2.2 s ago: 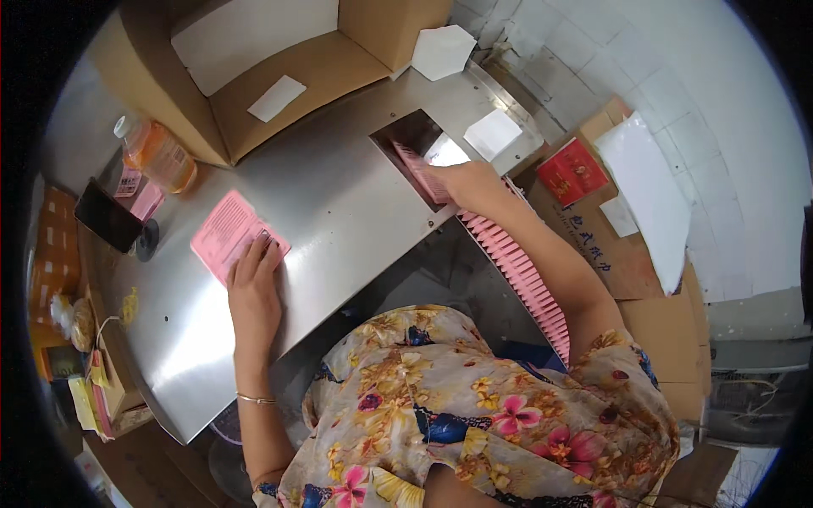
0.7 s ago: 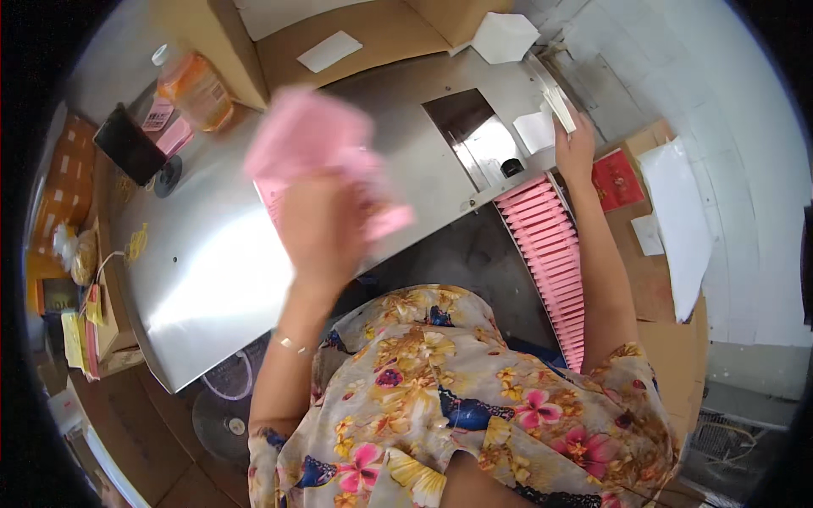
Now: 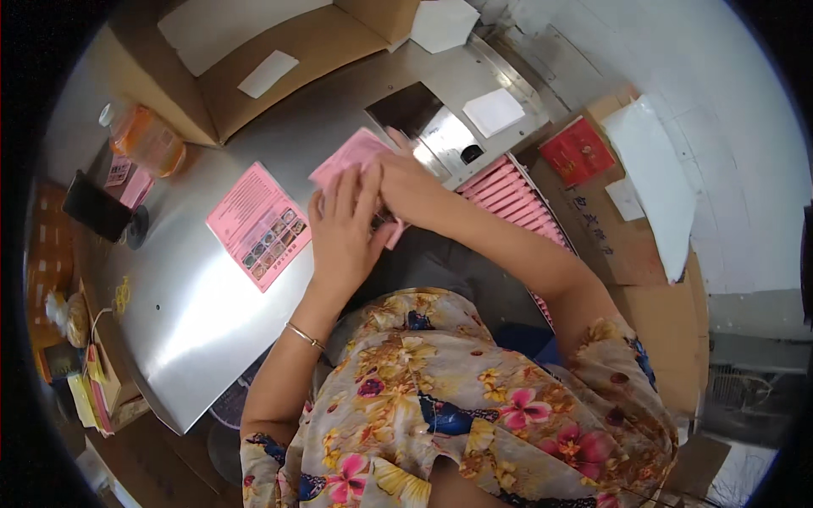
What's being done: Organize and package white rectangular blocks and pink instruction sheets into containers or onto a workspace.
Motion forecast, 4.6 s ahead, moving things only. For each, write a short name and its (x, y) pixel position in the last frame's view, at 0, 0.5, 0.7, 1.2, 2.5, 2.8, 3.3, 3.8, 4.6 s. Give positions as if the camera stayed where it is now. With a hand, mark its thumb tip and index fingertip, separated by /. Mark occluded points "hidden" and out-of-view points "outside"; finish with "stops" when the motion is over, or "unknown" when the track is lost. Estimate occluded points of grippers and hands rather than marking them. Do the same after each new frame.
pink printed sleeve: (357, 180) (344, 168) (350, 197) (359, 225) (446, 139) (446, 139) hidden hidden hidden
pink printed sleeve: (259, 225) (259, 225) (259, 225) (259, 225) (252, 238) (295, 198) (298, 203) (360, 208) (370, 184)
small white tissue bundle: (494, 110) (489, 108) (495, 114) (480, 122) hidden hidden hidden hidden hidden
small white tissue bundle: hidden hidden hidden hidden (482, 116) (492, 119) (484, 124) (483, 137) hidden
left hand: (386, 228)/(375, 167) (375, 187)/(362, 174) (370, 190)/(360, 180) (356, 252)/(357, 234) (254, 250)/(251, 247) (294, 214)/(295, 214) (303, 209)/(301, 209) (359, 238)/(350, 199) (392, 219)/(381, 201)
right hand: (378, 204)/(356, 188) (479, 123)/(475, 108) (483, 126)/(481, 115) (477, 130)/(473, 115) (474, 137)/(468, 117) (488, 135)/(480, 122) (484, 128)/(484, 108) (479, 139)/(467, 113) (477, 157)/(473, 128)

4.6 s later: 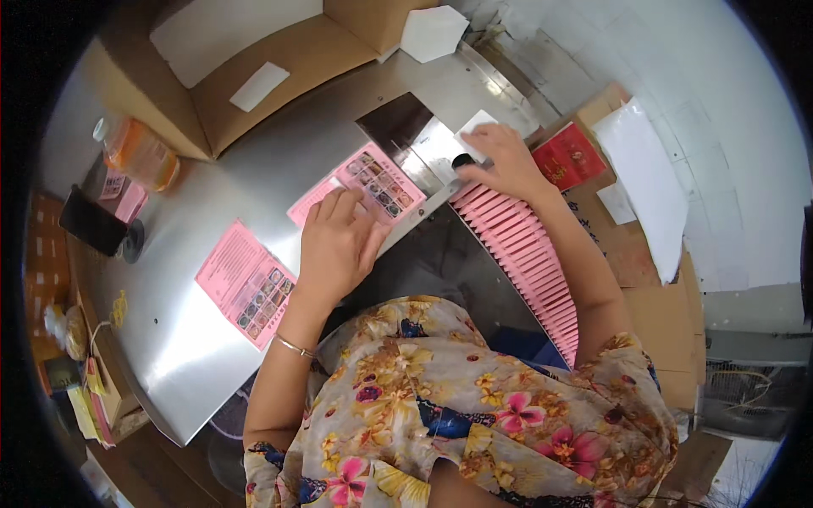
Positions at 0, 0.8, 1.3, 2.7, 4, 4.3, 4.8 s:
pink printed sleeve: (357, 199) (323, 228) (323, 229) (331, 197) (333, 223) (354, 220) (330, 200)
tall white tissue stack: (433, 33) (433, 33) (434, 34) (480, 106) stops
small white tissue bundle: (478, 133) (441, 13) hidden hidden hidden hidden hidden
small white tissue bundle: hidden hidden hidden (499, 89) (364, 262) (372, 231) hidden
left hand: (381, 231)/(370, 214) (325, 264)/(323, 226) (322, 261)/(325, 225) (327, 221)/(329, 193) (317, 214)/(318, 212) (352, 239)/(344, 238) (360, 256)/(354, 255)
right hand: (467, 167)/(461, 138) (463, 22)/(441, 7) (457, 37)/(431, 23) (482, 111)/(476, 97) (367, 269)/(347, 266) (378, 226)/(348, 227) (351, 229)/(326, 209)

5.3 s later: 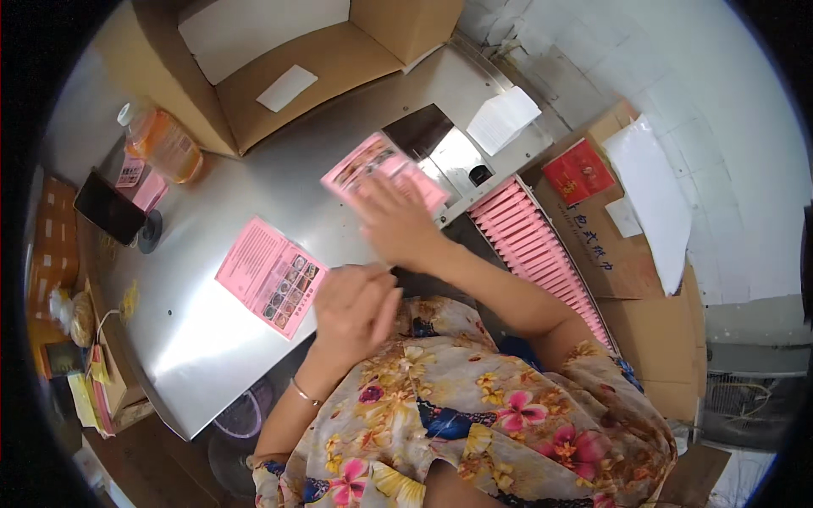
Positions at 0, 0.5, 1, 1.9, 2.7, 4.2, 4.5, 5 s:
pink printed sleeve: (384, 183) (458, 175) (458, 175) hidden hidden hidden hidden hidden
pink printed sleeve: (272, 276) (272, 276) (272, 276) (272, 276) (276, 226) (374, 218) stops
left hand: (394, 289)/(389, 281) (291, 284)/(288, 257) (276, 288)/(276, 261) (322, 276)/(312, 236) (284, 244)/(283, 243) (392, 233)/(393, 223) (386, 233)/(385, 222) (358, 221)/(362, 210)
right hand: (365, 226)/(346, 186) (393, 209)/(379, 193) (377, 222)/(366, 212) (415, 207)/(404, 196) (419, 213)/(404, 194) (504, 128)/(502, 111) (503, 130)/(500, 116) (522, 116)/(518, 96)

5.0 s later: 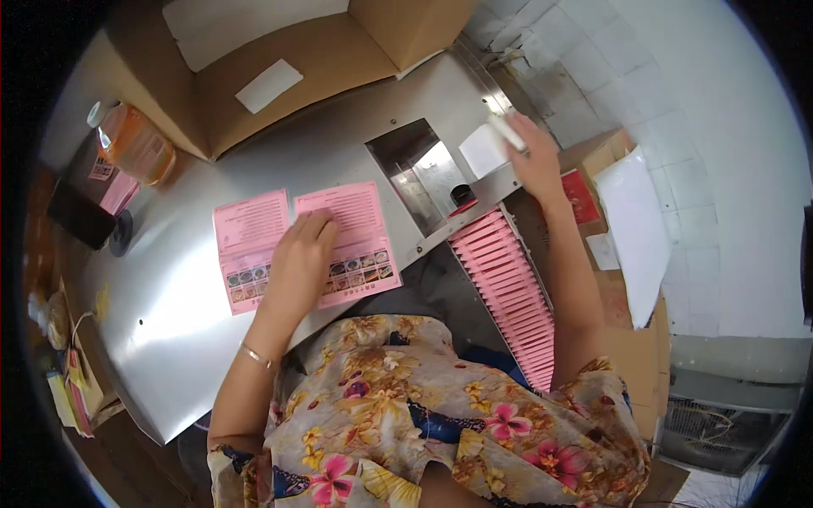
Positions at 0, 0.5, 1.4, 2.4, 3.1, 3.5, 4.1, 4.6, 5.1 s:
pink printed sleeve: (347, 244) (363, 228) (347, 200) (347, 241) (347, 223) (323, 201) (450, 214) stops
pink printed sleeve: (253, 251) (253, 251) (253, 251) (253, 251) (253, 251) (253, 251) (248, 213) (254, 207) (259, 230)
small white tissue bundle: (507, 132) (381, 246) hidden hidden hidden hidden hidden hidden hidden
small white tissue bundle: hidden hidden hidden (515, 125) (352, 242) hidden hidden hidden hidden
left hand: (329, 242)/(334, 231) (348, 214)/(347, 208) (390, 256)/(393, 223) (336, 266)/(349, 243) (344, 256)/(336, 206) (359, 251)/(363, 190) (273, 242)/(265, 198) (256, 227)/(253, 221) (257, 235)/(254, 231)
right hand: (514, 139)/(513, 117) (393, 247)/(368, 236) (452, 177)/(440, 158) (507, 141)/(507, 123) (366, 251)/(345, 235) (321, 204)/(312, 188) (454, 184)/(442, 163) (491, 149)/(490, 136) (508, 144)/(504, 120)

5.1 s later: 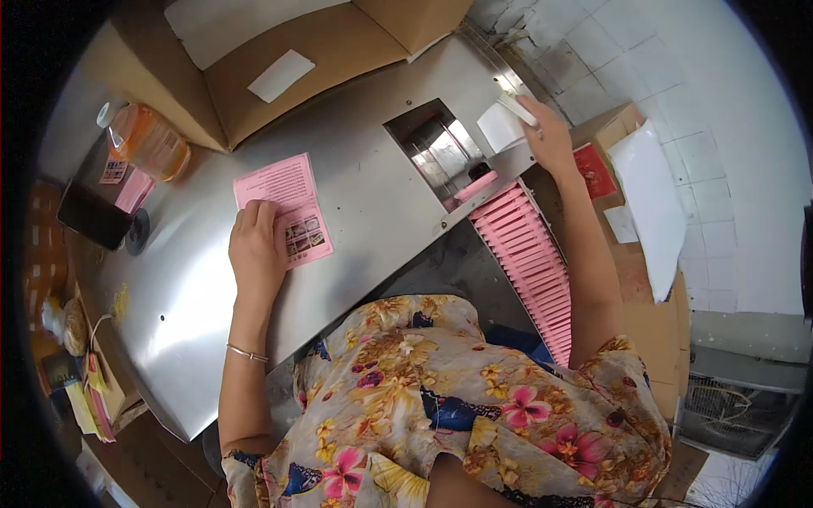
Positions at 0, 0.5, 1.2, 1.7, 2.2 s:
pink printed sleeve: (283, 213) (282, 213) (327, 230) (348, 206) (319, 186)
small white tissue bundle: (518, 110) (519, 122) (479, 148) (385, 212) hidden
left hand: (280, 220)/(277, 215) (283, 228)/(280, 204) (308, 244)/(301, 226) (360, 236)/(347, 198) (358, 230)/(339, 170)
right hand: (523, 122)/(518, 99) (511, 130)/(512, 108) (480, 165)/(470, 119) (398, 220)/(370, 206) (342, 218)/(319, 202)

